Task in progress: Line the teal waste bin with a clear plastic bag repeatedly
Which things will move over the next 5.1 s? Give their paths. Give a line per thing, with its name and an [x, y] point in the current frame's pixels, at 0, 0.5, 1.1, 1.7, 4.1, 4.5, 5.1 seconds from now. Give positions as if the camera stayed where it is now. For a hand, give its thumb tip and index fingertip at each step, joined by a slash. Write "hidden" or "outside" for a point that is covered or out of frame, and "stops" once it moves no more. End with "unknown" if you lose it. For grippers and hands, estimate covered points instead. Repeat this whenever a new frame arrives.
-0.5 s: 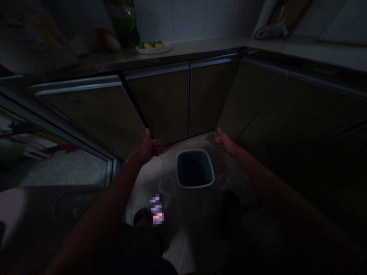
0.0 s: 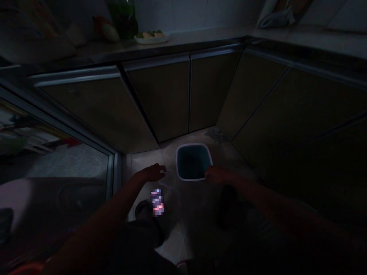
clear plastic bag: [189, 191] [189, 191] [189, 191] [189, 191] [211, 253] [202, 180] [199, 184]
white hinged bin rim: [194, 162] [194, 160] [192, 129] stops
left hand: [164, 174]/[165, 172] [166, 177]/[167, 173] [170, 179]/[170, 176] [169, 176]/[169, 176] [152, 183]/[152, 148] [156, 180]/[154, 140] [166, 187]/[166, 154]
right hand: [207, 180]/[207, 182] [208, 176]/[206, 180] [205, 128]/[201, 121] [215, 131]/[213, 122] [257, 153]/[249, 151] unknown

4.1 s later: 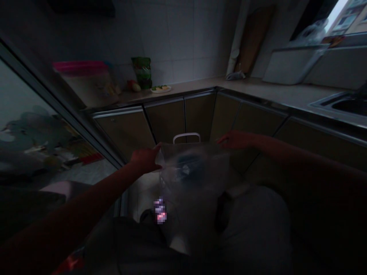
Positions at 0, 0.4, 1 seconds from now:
clear plastic bag: [192, 180] [191, 160] [191, 165]
left hand: [163, 169]/[163, 150] [165, 169]/[164, 145] [170, 177]/[171, 156]

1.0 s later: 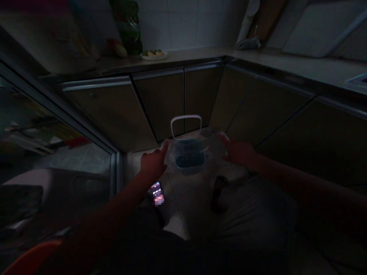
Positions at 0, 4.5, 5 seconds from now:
left hand: [168, 166]/[168, 141] [169, 169]/[169, 172] [171, 166]/[171, 165]
right hand: [222, 157]/[219, 136] [211, 167]/[211, 169] [207, 162]/[208, 163]

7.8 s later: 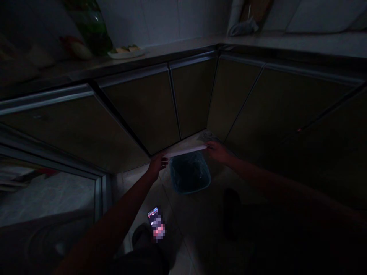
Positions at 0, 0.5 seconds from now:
white hinged bin rim: [186, 152] [190, 172]
left hand: [163, 152]/[167, 154] [177, 190]/[170, 177]
right hand: [206, 149]/[203, 145] [214, 176]/[210, 175]

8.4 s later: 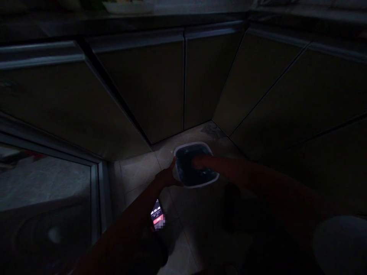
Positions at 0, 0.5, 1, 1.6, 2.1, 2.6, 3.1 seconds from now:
left hand: [183, 186]/[174, 158] [191, 181]/[187, 180] [178, 197]/[177, 201] [187, 179]/[183, 169] [169, 159]/[138, 127] [175, 159]/[170, 146] [191, 212]/[192, 203]

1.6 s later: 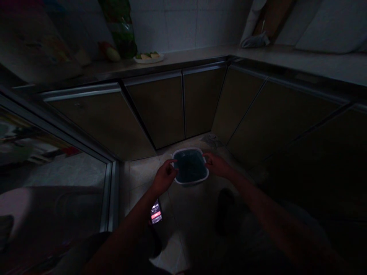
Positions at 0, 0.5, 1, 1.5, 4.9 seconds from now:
white hinged bin rim: [190, 167] [190, 164] [190, 164] hidden [184, 136]
left hand: [177, 170]/[176, 163] [165, 152]/[147, 131] [170, 155]/[168, 146] [181, 200]/[183, 195] [150, 171]/[147, 166]
right hand: [205, 165]/[202, 157] [211, 153]/[215, 132] [204, 168]/[200, 162] unknown

